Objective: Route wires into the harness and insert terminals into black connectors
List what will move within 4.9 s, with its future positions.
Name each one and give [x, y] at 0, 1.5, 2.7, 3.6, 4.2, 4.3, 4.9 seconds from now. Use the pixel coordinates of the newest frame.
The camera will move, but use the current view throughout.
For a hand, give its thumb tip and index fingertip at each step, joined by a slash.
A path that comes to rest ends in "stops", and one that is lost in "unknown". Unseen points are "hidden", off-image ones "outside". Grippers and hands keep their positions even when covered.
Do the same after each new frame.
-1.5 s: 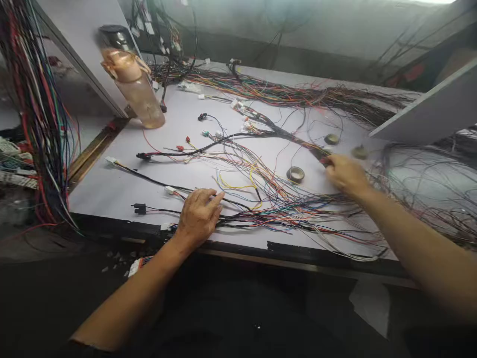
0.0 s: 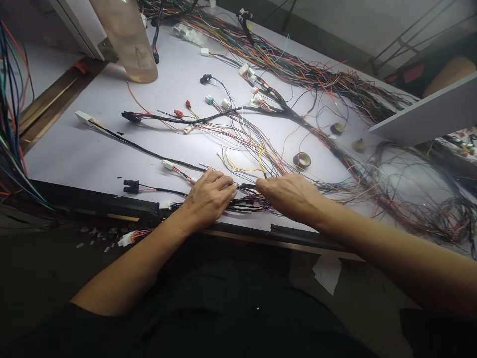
dark utility blade: [251, 186] [252, 187] [292, 169] [327, 158] stops
multicolored wire harness with black branches: [238, 202] [243, 202] [244, 202] [258, 198] [265, 199] stops
left hand: [234, 195]/[237, 190] [234, 194]/[240, 188] [235, 193]/[239, 189] [255, 190]/[254, 190] [264, 187]/[255, 195] [266, 190]/[256, 199] [263, 194]/[256, 201]
right hand: [272, 188]/[267, 192] [278, 192]/[270, 197] [304, 179]/[296, 171] [260, 190]/[259, 196] [274, 199]/[262, 207] [276, 197]/[262, 200] [279, 194]/[267, 199]

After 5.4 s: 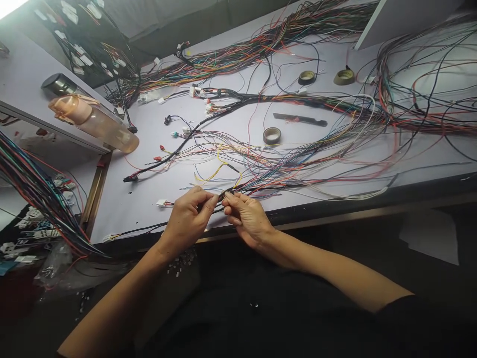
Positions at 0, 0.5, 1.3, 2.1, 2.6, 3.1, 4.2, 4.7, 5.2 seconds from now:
left hand: [217, 198]/[221, 204] [216, 197]/[218, 204] [212, 188]/[211, 202] [229, 195]/[218, 202] [235, 198]/[226, 209] [235, 197]/[222, 205] [235, 195]/[222, 203] [230, 191]/[225, 198] [222, 203]/[223, 193]
right hand: [225, 193]/[228, 200] [224, 196]/[226, 199] [216, 193]/[221, 199] [234, 196]/[229, 190] [233, 195]/[234, 196] [234, 194]/[234, 197] [234, 194]/[236, 199] [236, 195]/[234, 197] [227, 200]/[224, 196]

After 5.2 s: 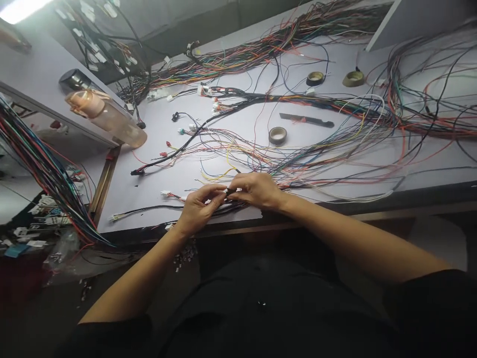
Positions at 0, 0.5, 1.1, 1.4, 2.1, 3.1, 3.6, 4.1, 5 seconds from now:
multicolored wire harness with black branches: [229, 199] [226, 203] [225, 199] [225, 199] [226, 197] [228, 200] [228, 201] [227, 201] [221, 207]
left hand: [225, 198]/[226, 188] [221, 200]/[224, 202] [212, 196]/[217, 197] [217, 197]/[219, 192] [218, 191]/[217, 197] [217, 197]/[223, 195] [218, 202]/[226, 198] [219, 202]/[225, 196] [249, 251]/[257, 239]
right hand: [230, 196]/[228, 193] [227, 193]/[229, 195] [247, 191]/[259, 207] [234, 188]/[241, 190] [229, 186]/[234, 189] [230, 188]/[232, 192] [228, 190]/[233, 191] [248, 171]/[252, 174] [265, 262]/[255, 265]

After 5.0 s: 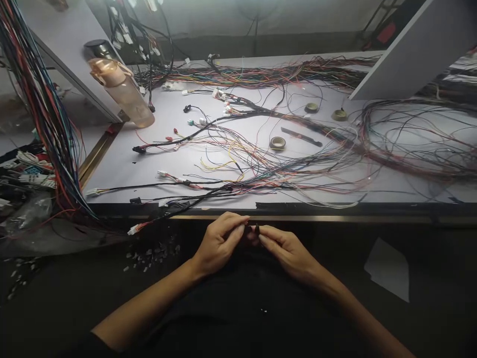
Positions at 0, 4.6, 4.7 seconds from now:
yellow wires with black sleeve: [238, 167] [225, 164] [225, 163]
right hand: [258, 239]/[248, 244] [218, 157]/[220, 142] [218, 157]/[221, 138]

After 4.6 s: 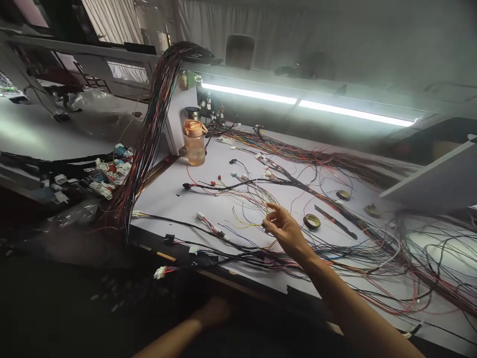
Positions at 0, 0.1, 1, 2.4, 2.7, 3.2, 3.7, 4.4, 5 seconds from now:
yellow wires with black sleeve: [265, 227] [267, 227] [331, 262] [304, 243] [304, 243] [305, 237] [306, 244] [324, 249] [330, 245]
small black connector: hidden hidden [242, 228] [275, 271] [263, 244] hidden hidden hidden hidden
thin red wire: hidden hidden hidden hidden hidden hidden [320, 234] [316, 222] [337, 233]
right hand: [265, 221]/[266, 205] [268, 224]/[271, 204] [327, 261]/[329, 258] [282, 268]/[274, 275] [298, 269]/[298, 294] [299, 250]/[291, 246] [301, 245]/[297, 237] [329, 231]/[320, 230] [335, 232]/[326, 233]

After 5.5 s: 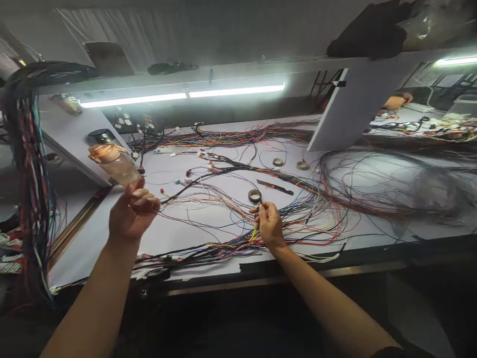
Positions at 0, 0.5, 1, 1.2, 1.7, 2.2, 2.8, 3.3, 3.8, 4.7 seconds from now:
yellow wires with black sleeve: [258, 218] [245, 228] [246, 216] stops
small black connector: hidden hidden [153, 239] [178, 239] [199, 259] [212, 271] [219, 272] hidden hidden hidden
thin red wire: [168, 215] [139, 239] [125, 230] stops
left hand: [132, 184]/[139, 181] [112, 238]/[113, 229] [139, 246]/[146, 243] [171, 242]/[178, 242] [197, 253]/[201, 260] [218, 285]/[216, 265] [216, 278]/[217, 279] [216, 291]/[214, 297] [225, 308]/[221, 306] [232, 297]/[233, 296]
right hand: [259, 204]/[258, 207] [240, 214]/[240, 212] [209, 231]/[210, 239] [206, 238]/[211, 257] [209, 260]/[202, 263] [219, 269]/[213, 283] [216, 270]/[214, 273] [217, 281]/[215, 266] [242, 281]/[246, 296] [229, 286]/[230, 274]

